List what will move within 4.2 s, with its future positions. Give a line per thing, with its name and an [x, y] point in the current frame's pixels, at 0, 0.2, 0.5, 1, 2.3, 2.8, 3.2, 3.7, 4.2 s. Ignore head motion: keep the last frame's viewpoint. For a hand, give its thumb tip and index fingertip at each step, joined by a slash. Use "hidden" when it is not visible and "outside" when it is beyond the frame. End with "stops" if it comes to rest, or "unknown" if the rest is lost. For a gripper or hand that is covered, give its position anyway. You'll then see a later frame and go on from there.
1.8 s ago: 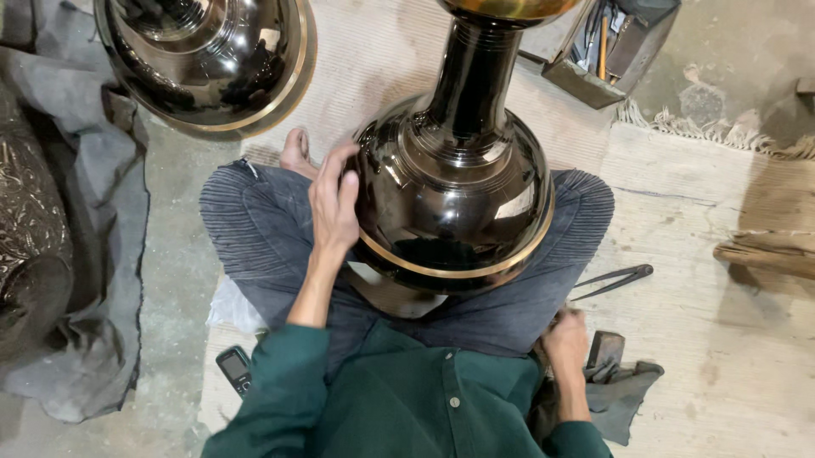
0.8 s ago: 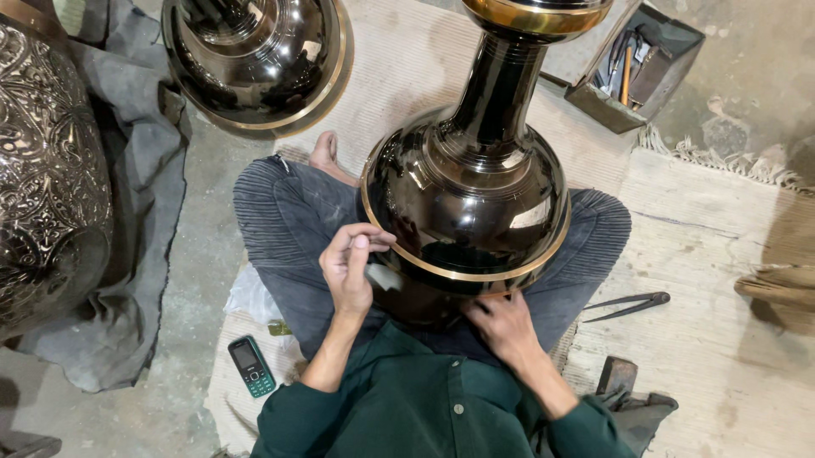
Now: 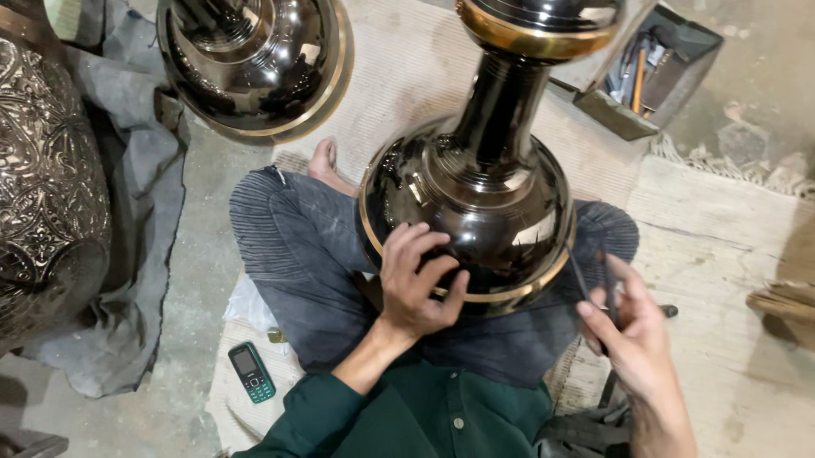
dark metal dividers: [599, 293] [602, 273] [597, 249] [600, 246] [601, 235] [581, 235] [572, 228] [561, 229] [536, 235]
left hand: [464, 269]/[453, 260] [467, 271]/[453, 264] [467, 274]/[453, 271] [468, 279]/[455, 277] [527, 282]/[524, 234] [527, 282]/[523, 234] [527, 279]/[523, 234] [523, 279]/[518, 237] [443, 276]/[441, 267]
right hand: [582, 307]/[598, 258] [586, 299]/[614, 242] [581, 278]/[606, 221] [588, 266]/[608, 212] [590, 249]/[592, 210] [585, 246]/[579, 216] [576, 249]/[570, 209] [570, 250]/[558, 216] [571, 264]/[529, 228]

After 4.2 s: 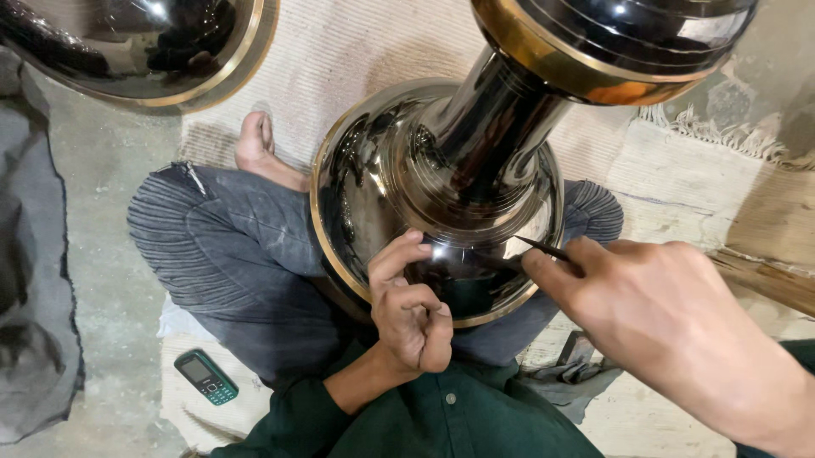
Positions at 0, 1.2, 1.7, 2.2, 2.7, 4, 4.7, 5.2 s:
dark metal dividers: [548, 254] [527, 251] [528, 251] [524, 249] [522, 270] [438, 154] [450, 157] [468, 165]
left hand: [433, 303]/[432, 299] [443, 299]/[442, 290] [443, 300]/[442, 288] [418, 297]/[399, 288] [467, 281]/[475, 260] [418, 201]/[432, 167] [422, 208]/[431, 176] [427, 211]/[439, 183]
right hand: [590, 298]/[539, 243] [566, 290]/[532, 247] [577, 290]/[540, 252] [603, 279]/[540, 232] [522, 305]/[532, 227] [450, 202]/[444, 152] [453, 203]/[450, 155] [467, 216]/[468, 178]

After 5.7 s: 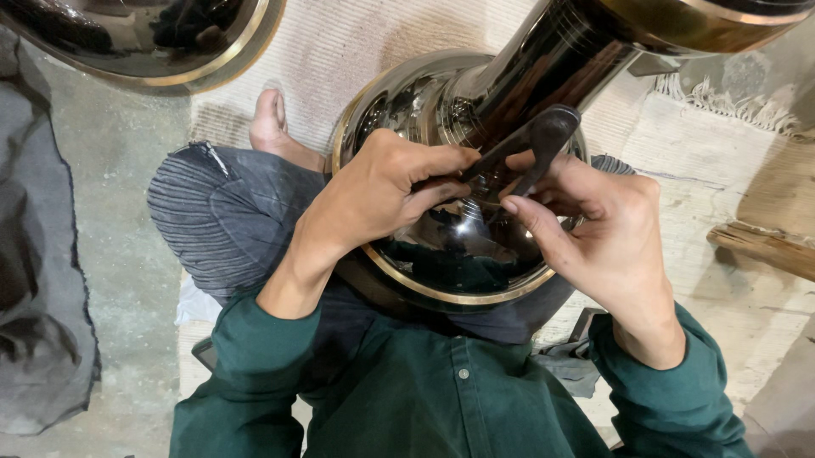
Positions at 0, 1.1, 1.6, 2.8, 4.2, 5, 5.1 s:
glossy black vase with gold bands: [499, 130] [500, 134] [498, 133] [503, 144] [522, 147] [523, 155] [524, 159]
dark metal dividers: [522, 153] [518, 148] [508, 158] [576, 272] stops
left hand: [468, 192]/[479, 155] [463, 189]/[482, 156] [462, 196]/[481, 166] [491, 230]/[457, 140] [497, 230]/[462, 141] stops
right hand: [512, 199]/[516, 162] [510, 193]/[525, 181] [513, 207]/[513, 176] [562, 285]/[565, 286] [568, 276]/[576, 275] [650, 275]/[668, 270] [658, 267]/[695, 254]

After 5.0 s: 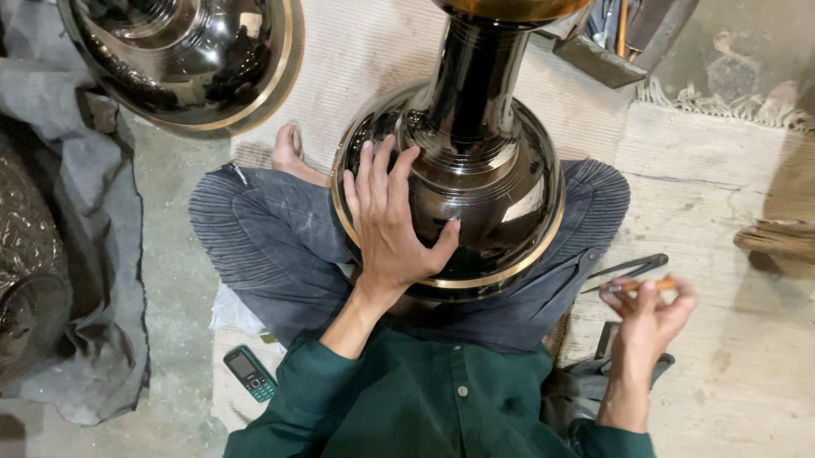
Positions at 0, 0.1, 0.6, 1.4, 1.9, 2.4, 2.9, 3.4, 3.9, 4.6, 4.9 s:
orange-handled scribing tool: [639, 286] [635, 272] [558, 217] [517, 203] [514, 207] [513, 208] [514, 208] [551, 221] [519, 232] stops
left hand: [454, 220]/[410, 147] [455, 221]/[411, 147] [448, 225]/[399, 150] [421, 230]/[380, 163] [335, 217]/[314, 175] [341, 214]/[323, 173] stops
right hand: [648, 280]/[669, 274] [643, 265]/[682, 250] [516, 224]/[538, 196] [472, 208]/[477, 198] [471, 207]/[475, 202] [470, 207]/[473, 204] [471, 210]/[476, 208] [518, 215]/[531, 214] [473, 230]/[481, 227] [465, 231]/[474, 233] [467, 231]/[478, 237]

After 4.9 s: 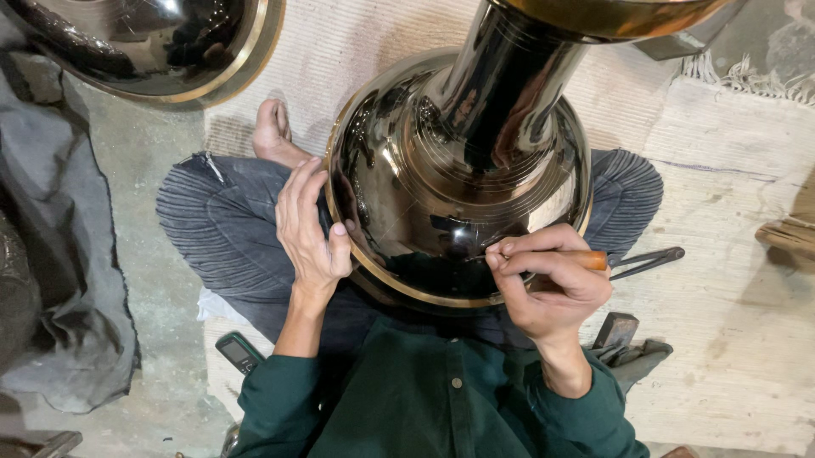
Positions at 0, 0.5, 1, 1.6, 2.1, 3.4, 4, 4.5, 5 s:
orange-handled scribing tool: [550, 260] [549, 238] [552, 236] [551, 234] [544, 265] [543, 271] [553, 248] [557, 236] [556, 213]
right hand: [491, 251]/[504, 263] [493, 222]/[508, 231] [498, 227]/[511, 237] [494, 221]/[506, 233] [489, 252]/[501, 265] [486, 266]/[500, 282] [497, 245]/[509, 261] [498, 235]/[511, 252] [504, 216]/[514, 226]

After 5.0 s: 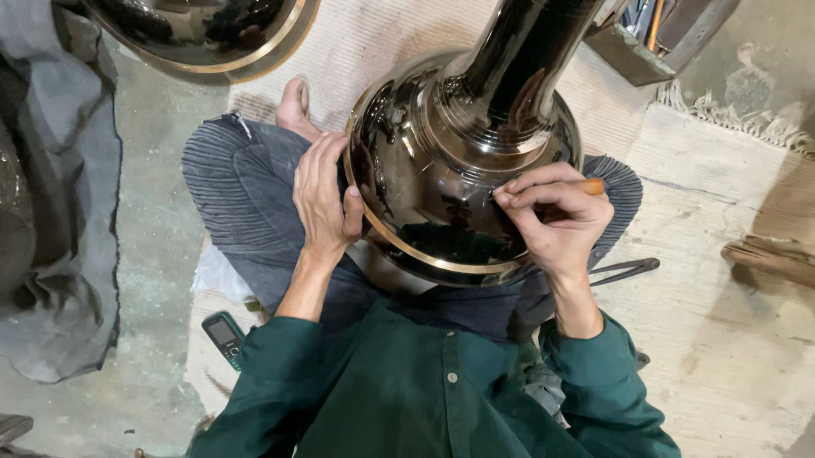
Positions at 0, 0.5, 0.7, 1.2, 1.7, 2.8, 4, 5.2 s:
orange-handled scribing tool: [550, 190] [547, 192] [550, 191] [554, 190] [570, 212] [561, 214] [571, 213] [571, 215]
right hand: [504, 193]/[513, 201] [497, 196]/[508, 203] [499, 195]/[511, 206] [506, 183]/[516, 185] [532, 204]/[546, 213] [525, 210]/[543, 217] [539, 208]/[555, 214] [540, 209]/[554, 219]

